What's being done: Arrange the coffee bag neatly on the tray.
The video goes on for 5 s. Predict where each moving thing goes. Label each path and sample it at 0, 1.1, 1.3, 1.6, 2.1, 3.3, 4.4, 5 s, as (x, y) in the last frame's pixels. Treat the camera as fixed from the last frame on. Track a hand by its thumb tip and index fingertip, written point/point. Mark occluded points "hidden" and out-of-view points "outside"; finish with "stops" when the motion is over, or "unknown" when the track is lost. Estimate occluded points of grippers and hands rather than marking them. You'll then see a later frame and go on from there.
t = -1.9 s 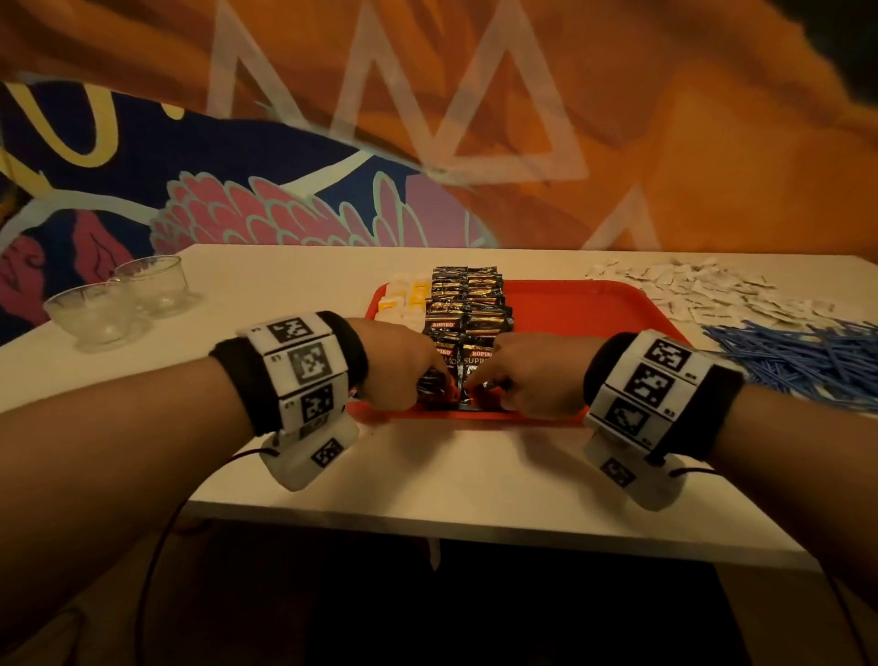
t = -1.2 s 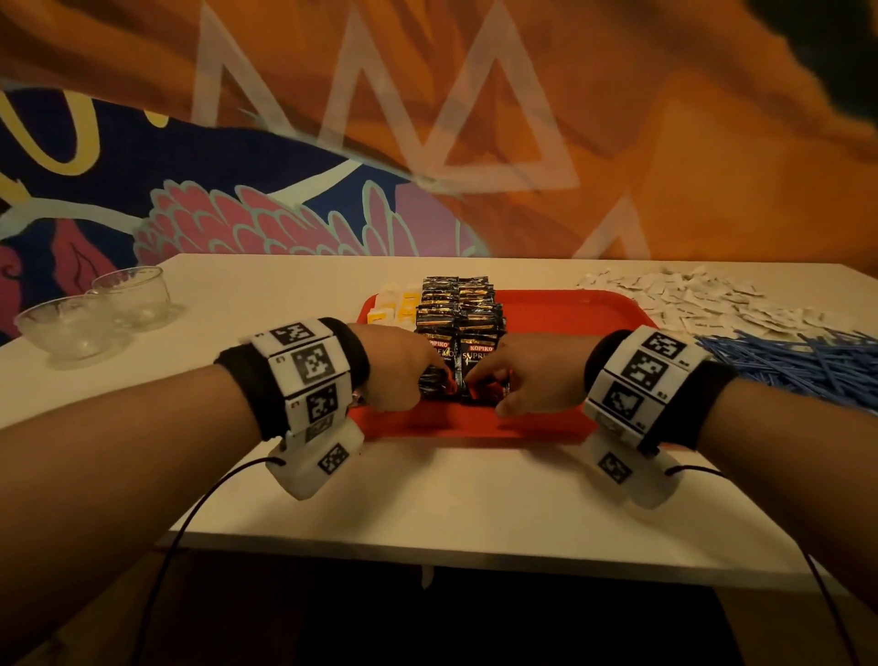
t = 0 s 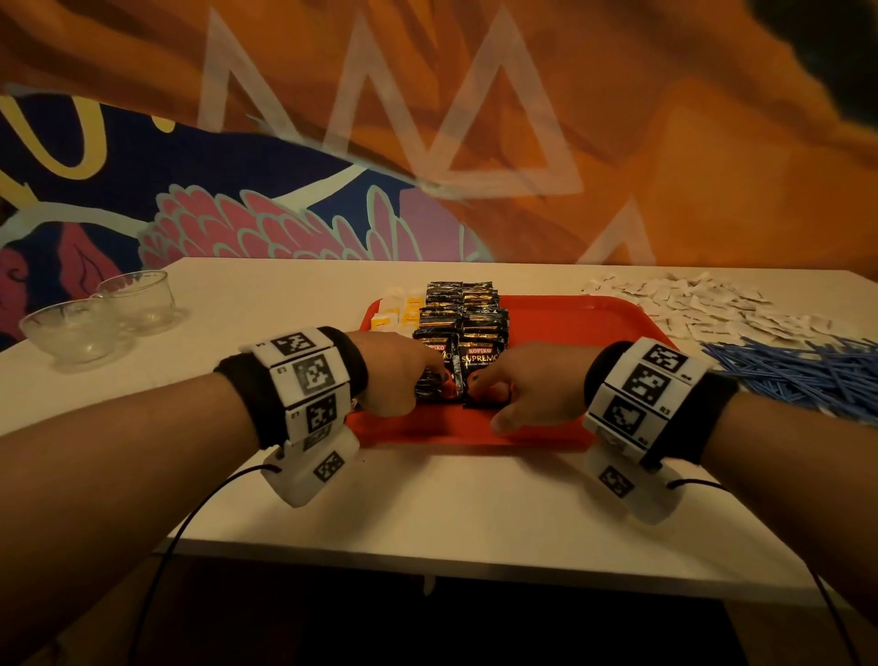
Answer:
stack of black coffee sachets: hidden hidden (417, 327) (395, 263) (387, 315) (364, 288) (379, 351) (384, 307)
black coffee sachet: hidden hidden hidden hidden (439, 280) (452, 308) (431, 396) (432, 396)
left hand: (397, 390)/(446, 373) (410, 389)/(436, 360) (411, 360)/(414, 350) (439, 283)/(440, 279) (410, 247)/(428, 287) (386, 244)/(386, 251) (412, 333)/(408, 342) (418, 285)/(412, 294)
right hand: (485, 426)/(465, 392) (488, 410)/(476, 394) (483, 389)/(477, 379) (450, 310)/(470, 314) (463, 280)/(460, 269) (460, 306)/(466, 301) (445, 387)/(462, 364) (424, 311)/(451, 314)

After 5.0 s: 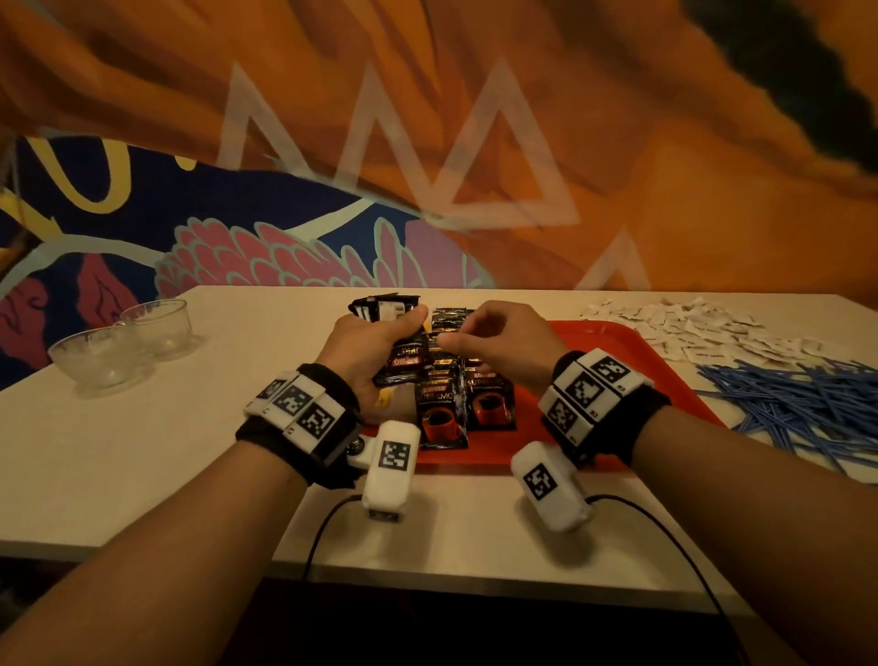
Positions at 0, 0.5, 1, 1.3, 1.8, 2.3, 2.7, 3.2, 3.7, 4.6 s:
stack of black coffee sachets: (395, 334) (437, 310) (482, 273) (494, 269) (449, 285) hidden hidden hidden hidden (395, 276)
black coffee sachet: hidden (501, 273) (554, 285) (551, 293) (520, 335) (497, 411) (491, 413) stops
left hand: (427, 312)/(420, 321) (440, 239)/(463, 291) (525, 281)/(518, 271) (529, 278)/(535, 278) (477, 297)/(477, 301) (441, 400)/(419, 377) (442, 412)/(431, 380) (445, 405)/(431, 373) (442, 388)/(425, 372) (439, 262)/(429, 289)
right hand: (433, 337)/(458, 339) (505, 290)/(511, 282) (536, 308)/(540, 295) (536, 314)/(535, 303) (513, 346)/(518, 343) (499, 405)/(512, 397) (488, 406)/(507, 401) (491, 404)/(512, 392) (497, 392)/(519, 388) (464, 317)/(476, 308)

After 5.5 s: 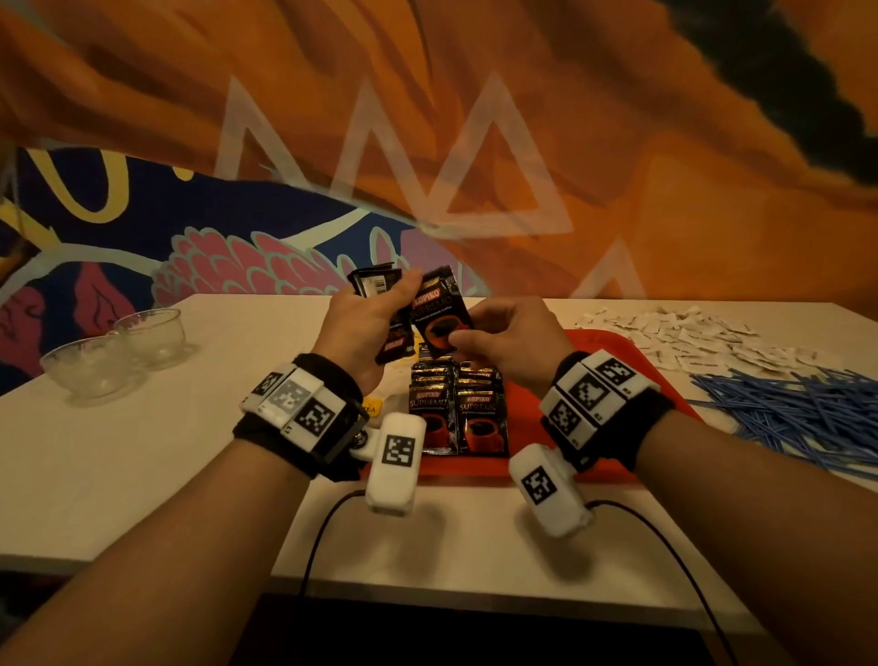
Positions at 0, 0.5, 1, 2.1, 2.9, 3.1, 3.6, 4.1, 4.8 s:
stack of black coffee sachets: (384, 305) (392, 299) (367, 342) (386, 316) (387, 294) (387, 290) (408, 297) (386, 329) (406, 324)
black coffee sachet: (440, 314) (429, 356) (431, 430) stops
black coffee sachet: hidden hidden hidden (418, 329) (437, 322) (433, 323) (448, 341) (488, 434) (481, 441)
left hand: (420, 274)/(419, 281) (422, 299)/(419, 301) (383, 306)/(390, 313) (421, 282)/(434, 325) (433, 293)/(430, 291) (426, 297)/(426, 291) (449, 298)/(441, 291) (411, 314)/(411, 314) (421, 310)/(424, 312)
right hand: (452, 340)/(452, 331) (437, 365)/(445, 363) (441, 433)/(452, 414) (432, 340)/(438, 328) (448, 334)/(454, 330) (447, 336)/(447, 327) (451, 339)/(461, 348) (502, 427)/(510, 424) (481, 359)/(499, 362)

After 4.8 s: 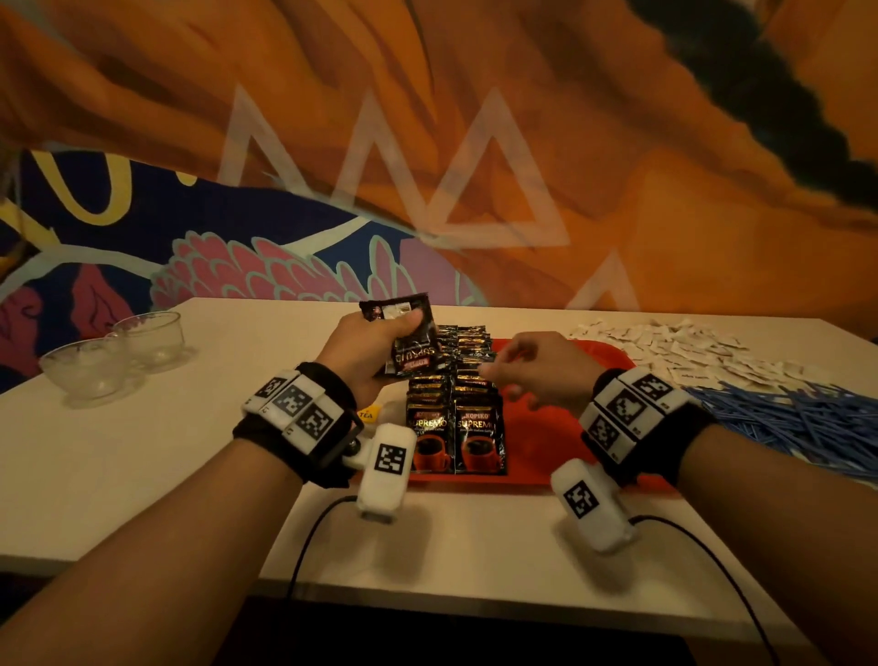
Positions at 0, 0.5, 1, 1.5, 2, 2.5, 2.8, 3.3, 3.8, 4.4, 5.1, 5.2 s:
stack of black coffee sachets: (405, 332) (392, 333) (387, 303) (397, 296) (395, 312) hidden hidden hidden hidden hidden hidden hidden
black coffee sachet: hidden (456, 314) (439, 326) (439, 327) (420, 363) (431, 439) stops
black coffee sachet: hidden hidden hidden hidden hidden (369, 345) (376, 352) (423, 345) (430, 311) (469, 388) (479, 440) (477, 439)
left hand: (420, 319)/(423, 321) (404, 270)/(426, 318) (434, 305)/(435, 305) (440, 302)/(438, 285) (433, 305)/(416, 314) (373, 318)/(374, 317) (377, 328)/(379, 324) (426, 321)/(412, 316) (421, 297)/(427, 301) (441, 323)/(423, 338) (443, 439)/(418, 422) (442, 445)/(416, 424)
right hand: (478, 368)/(495, 371) (466, 323)/(469, 314) (443, 339)/(451, 332) (438, 339)/(442, 334) (426, 374)/(432, 375) (440, 447)/(453, 440) (436, 451)/(458, 426) (416, 378)/(437, 371) (425, 337)/(456, 336) (471, 397)/(482, 393) (464, 444)/(498, 415) (463, 441)/(497, 408)

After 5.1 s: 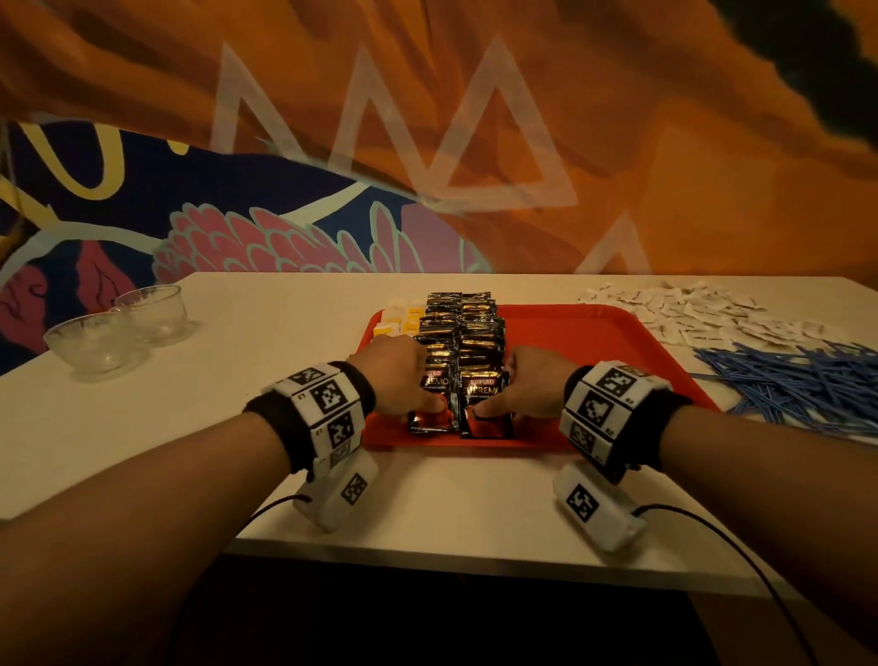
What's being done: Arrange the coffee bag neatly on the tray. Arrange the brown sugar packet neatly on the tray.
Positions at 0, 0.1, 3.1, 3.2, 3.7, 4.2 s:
black coffee sachet: (432, 408) (430, 408) hidden hidden hidden (446, 374)

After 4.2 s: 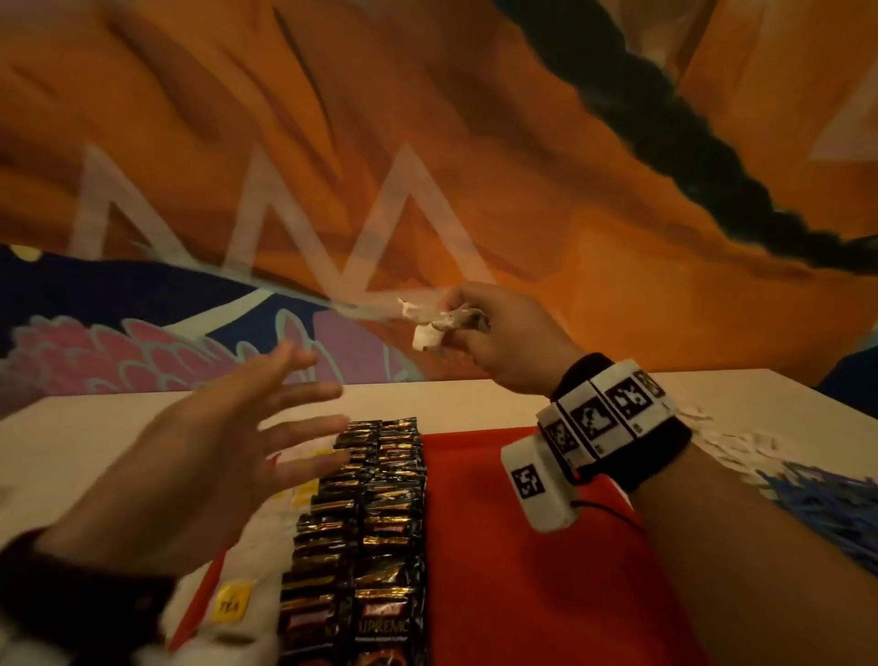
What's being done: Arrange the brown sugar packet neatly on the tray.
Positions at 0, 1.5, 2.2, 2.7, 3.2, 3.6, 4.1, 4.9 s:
handful of white sugar packets: hidden (351, 349) (354, 362) (364, 338) (379, 335) (395, 346) (366, 328) (377, 340)
white brown-sugar packet: hidden (468, 559) (470, 540) (452, 334) (444, 355) (477, 510) (490, 516) (434, 364)

